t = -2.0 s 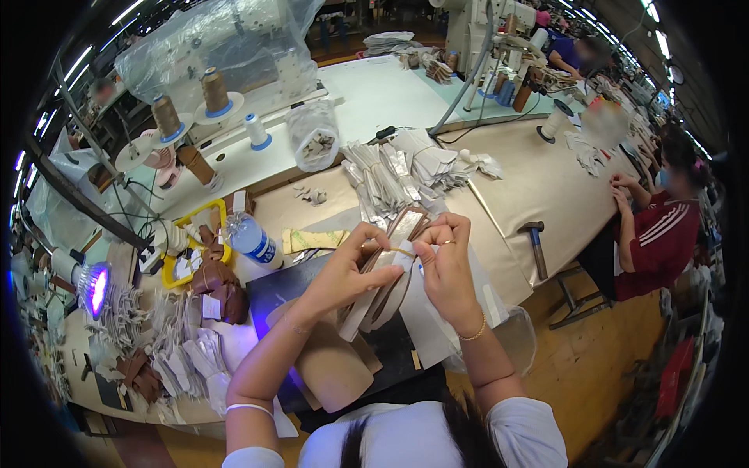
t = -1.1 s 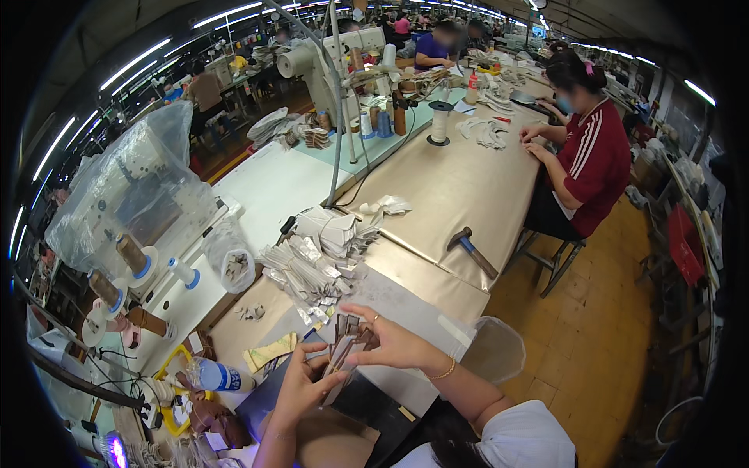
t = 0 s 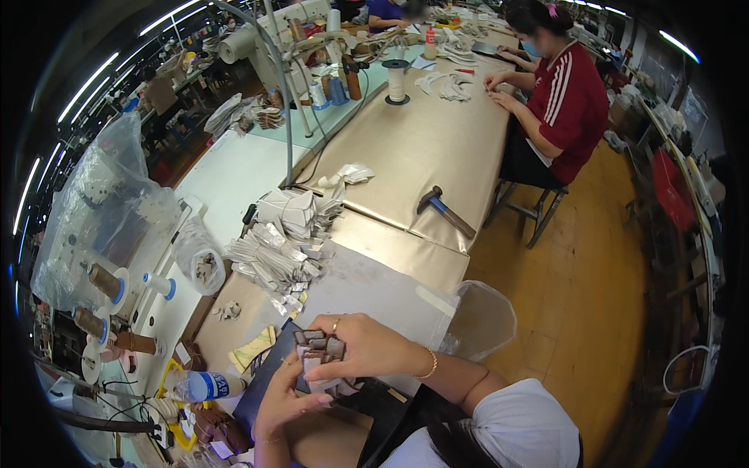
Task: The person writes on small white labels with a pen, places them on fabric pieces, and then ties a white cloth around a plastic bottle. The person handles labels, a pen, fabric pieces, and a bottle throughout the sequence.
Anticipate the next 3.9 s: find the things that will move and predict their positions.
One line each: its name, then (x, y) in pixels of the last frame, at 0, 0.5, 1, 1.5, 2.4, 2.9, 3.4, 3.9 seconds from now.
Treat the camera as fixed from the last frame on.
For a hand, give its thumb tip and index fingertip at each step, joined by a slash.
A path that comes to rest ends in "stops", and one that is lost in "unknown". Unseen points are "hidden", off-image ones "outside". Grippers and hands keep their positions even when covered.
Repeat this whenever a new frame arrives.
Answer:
bundle of brown and white strips: (321, 357) (283, 367) (275, 355) (278, 363) (279, 361) (301, 358) (328, 362) (305, 298)
left hand: (331, 394)/(323, 357) (287, 382)/(286, 352) (240, 346)/(255, 337) (240, 342)/(264, 342) (251, 354)/(273, 343) (305, 378)/(303, 357) (339, 391)/(330, 375) (261, 346)/(268, 338)
right hand: (311, 379)/(314, 342) (321, 289)/(321, 279) (355, 263)/(356, 263) (356, 262)/(356, 262) (356, 262)/(356, 262) (325, 289)/(315, 254) (342, 375)/(321, 350) (288, 255)/(292, 254)

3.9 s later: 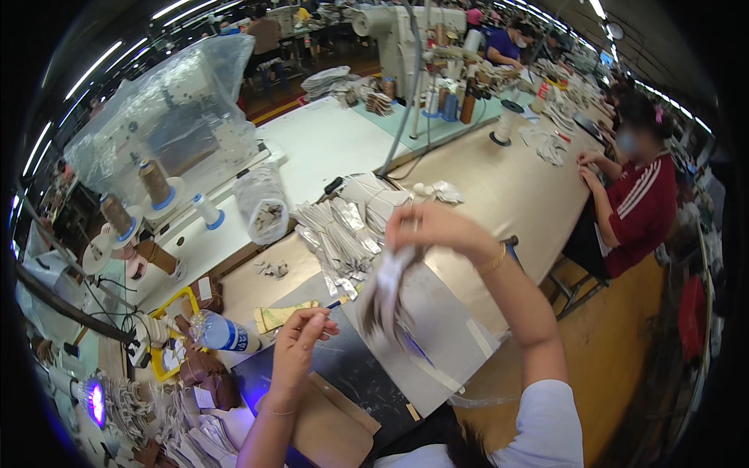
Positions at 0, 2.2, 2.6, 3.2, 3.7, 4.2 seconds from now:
left hand: (319, 318)/(327, 312) (222, 442)/(216, 438) (238, 444)/(206, 444) (176, 344)/(168, 339) (177, 346)/(165, 340) (159, 341)/(154, 342)

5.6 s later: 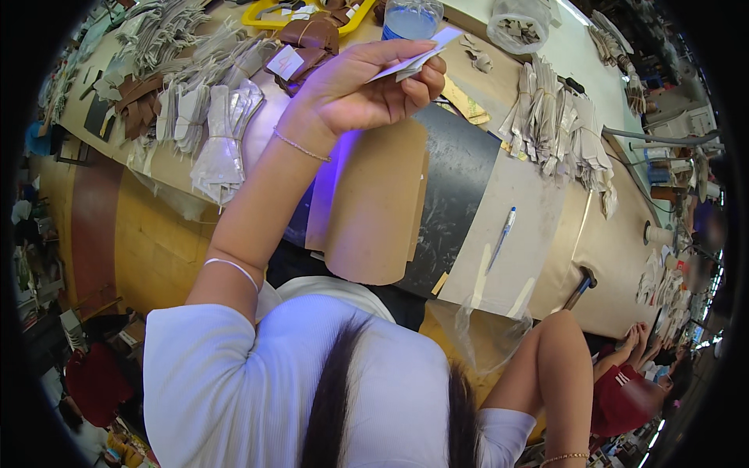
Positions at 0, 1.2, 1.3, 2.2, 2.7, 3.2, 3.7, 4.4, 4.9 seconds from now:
blue and white pen: (502, 238) (502, 238) (502, 238) (536, 221) (526, 205) (501, 191) (500, 188) (494, 207) (453, 156)
larger white paper label: (400, 67) (442, 196) (434, 198) (444, 156) (439, 154) (441, 155) (442, 156) (457, 147) (492, 88)
small white label: (446, 37) (500, 200) (490, 204) (464, 160) (463, 162) (464, 164) (463, 164) (465, 161) hidden
curved brown cardboard sheet: (370, 201) (371, 214) (352, 210) (355, 201) stops
left hand: (423, 38)/(436, 50) (491, 196)/(483, 192) (487, 203)/(478, 200) (458, 156)/(451, 151) (450, 160)/(447, 146) (449, 162)/(448, 147) (452, 165)/(449, 150) (471, 152)/(461, 136) (509, 72)/(510, 85)
right hand: outside (398, 272)/(414, 222) (375, 284)/(386, 233) (536, 211)/(517, 216) (560, 195)/(518, 181) (481, 157)/(484, 177) (481, 158)/(483, 179) (485, 173)/(490, 165) (437, 137)/(459, 121)

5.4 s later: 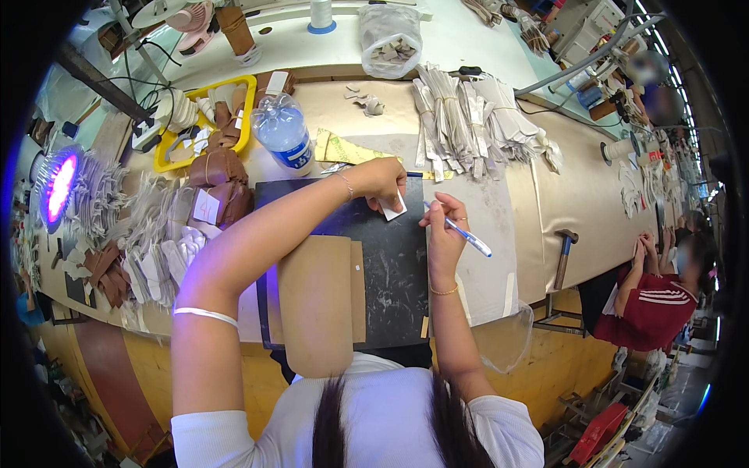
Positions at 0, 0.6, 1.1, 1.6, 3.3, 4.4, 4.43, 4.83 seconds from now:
blue and white pen: (461, 233) (454, 243) (478, 242) (455, 258) (436, 201) (413, 222) (410, 223) (405, 197)
larger white paper label: (394, 208) (419, 209) (450, 223) (422, 241) (394, 243) stops
left hand: (400, 211)/(396, 198) (418, 208)/(416, 196) (417, 205)/(414, 201) (407, 203)/(401, 201) (390, 214)/(380, 201) (381, 190)/(380, 184) (381, 182)/(380, 178) (394, 127)/(394, 117)
right hand: (436, 201)/(436, 198) (441, 205)/(452, 201) (457, 217)/(459, 213) (431, 230)/(438, 227) (400, 191)/(416, 204) (398, 207)/(400, 188) (398, 211)/(400, 193) (388, 187)/(399, 182)

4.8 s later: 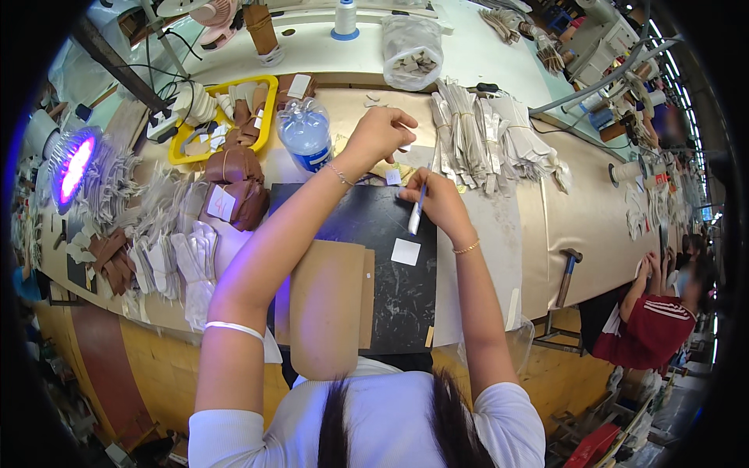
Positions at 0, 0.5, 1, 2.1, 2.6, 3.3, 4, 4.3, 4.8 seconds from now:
blue and white pen: (418, 208) (451, 206) (470, 224) (455, 200) (441, 242) (450, 216) (453, 217) (448, 215) (446, 216)
small white label: (404, 147) (420, 189) (416, 211) (416, 211) (413, 206) (409, 181) hidden hidden hidden
left hand: (411, 139)/(412, 129) (428, 181)/(421, 177) (403, 211)/(393, 202) (406, 213)/(393, 201) (414, 146)/(408, 144) (407, 162)/(410, 123) (398, 202)/(412, 184) (394, 204)/(404, 186) (396, 204)/(404, 185)
right hand: (402, 197)/(413, 193) (425, 185)/(433, 185) (455, 191)/(448, 190) (423, 192)/(438, 206) (420, 214)/(421, 203) (431, 184)/(431, 179) (418, 198)/(432, 215) (415, 197)/(427, 214) (414, 201)/(425, 214)

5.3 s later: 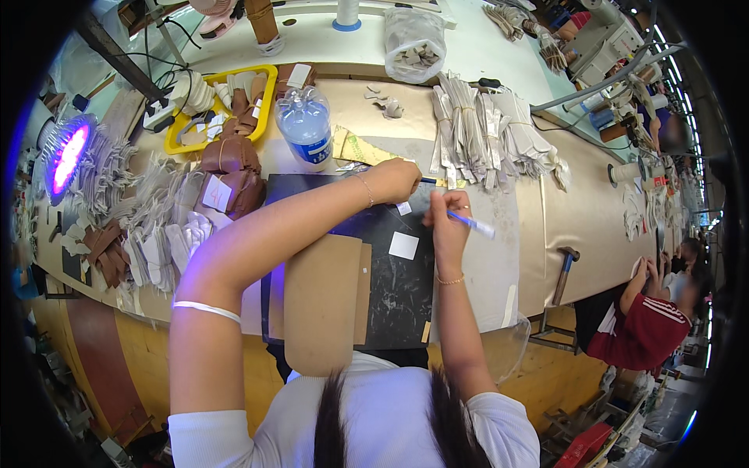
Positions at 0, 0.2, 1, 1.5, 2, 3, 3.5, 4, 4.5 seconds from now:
blue and white pen: (466, 220) (425, 259) (435, 280) (458, 261) (460, 258) (458, 262) (458, 268) (451, 279) (451, 279)
larger white paper label: (403, 246) (403, 246) (415, 247) (376, 299) (383, 297) (391, 299) (394, 301) (394, 304) hidden
left hand: (396, 202)/(405, 191) (392, 212)/(401, 199) (419, 248)/(414, 222) (374, 297)/(370, 290) (378, 287)/(374, 280) (386, 291)/(382, 282) (391, 299)/(387, 290) (385, 302)/(385, 294) (378, 309)/(389, 294)
right hand: (432, 195)/(434, 202) (413, 234)/(422, 221) (423, 242)/(429, 235) (452, 246)/(463, 235) (453, 243)/(462, 234) (455, 248)/(463, 237) (468, 255)/(461, 234) (462, 247)/(462, 229) (424, 195)/(419, 185)

